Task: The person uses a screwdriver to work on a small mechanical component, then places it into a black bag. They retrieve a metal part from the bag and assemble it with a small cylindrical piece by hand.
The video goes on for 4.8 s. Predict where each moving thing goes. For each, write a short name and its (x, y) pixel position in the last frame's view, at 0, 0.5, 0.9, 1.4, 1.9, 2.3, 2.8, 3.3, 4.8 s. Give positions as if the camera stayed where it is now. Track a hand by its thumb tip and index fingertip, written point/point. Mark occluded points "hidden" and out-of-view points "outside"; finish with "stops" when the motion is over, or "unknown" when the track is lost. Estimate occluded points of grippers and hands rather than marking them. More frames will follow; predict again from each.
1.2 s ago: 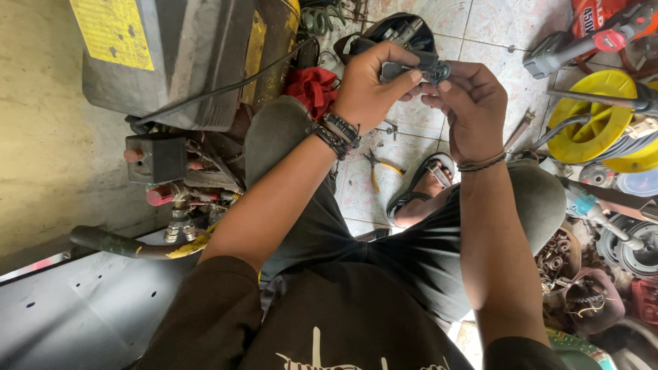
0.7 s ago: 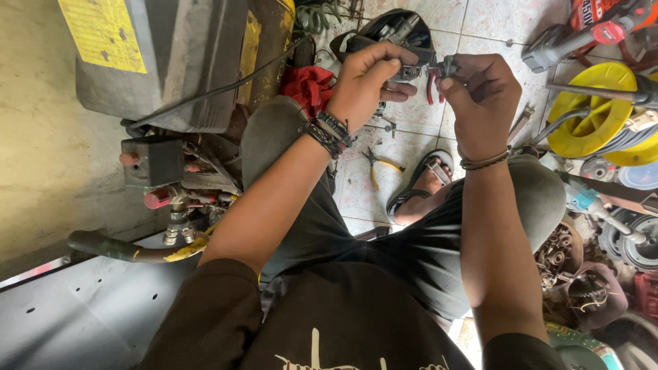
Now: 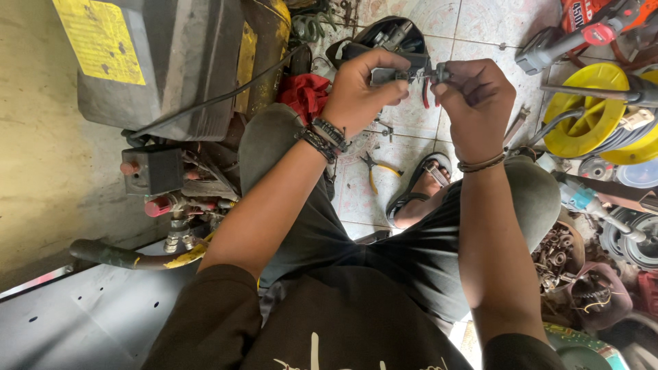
small dark cylindrical piece with spring: (391, 76) (387, 79) (386, 78) (388, 81) (389, 81) (388, 77) (391, 75) (395, 76) (404, 78)
dark round part with metal pin: (441, 73) (440, 75) (439, 76) (443, 74) (451, 74) (473, 66) (458, 71) (458, 72) (467, 79)
left hand: (406, 90)/(409, 74) (406, 90)/(408, 82) (405, 88)/(406, 80) (410, 97)/(411, 76) (412, 94)/(412, 81) (407, 89)/(410, 74) (405, 82)/(411, 69) (412, 88)/(415, 72) (417, 92)/(425, 69)
right hand: (437, 89)/(449, 78) (438, 91)/(448, 80) (438, 92)/(448, 81) (443, 92)/(453, 78) (452, 87)/(462, 74) (476, 81)/(485, 71) (456, 85)/(469, 75) (459, 86)/(470, 76) (473, 96)/(485, 81)

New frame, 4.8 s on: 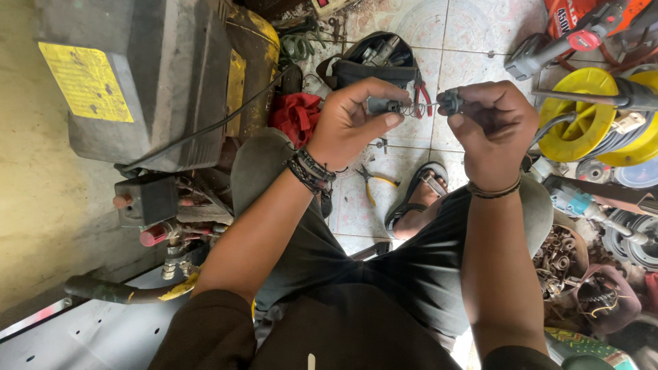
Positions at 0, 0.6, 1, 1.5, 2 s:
dark round part with metal pin: (449, 102) (450, 102) (444, 101) (437, 103) (434, 104)
left hand: (400, 119)/(406, 96) (402, 123)/(406, 105) (398, 119)/(403, 94) (384, 98)/(396, 90) (381, 96)/(390, 104)
right hand: (456, 119)/(467, 102) (453, 118)/(467, 103) (452, 117)/(463, 104) (439, 120)/(455, 107) (430, 120)/(444, 108)

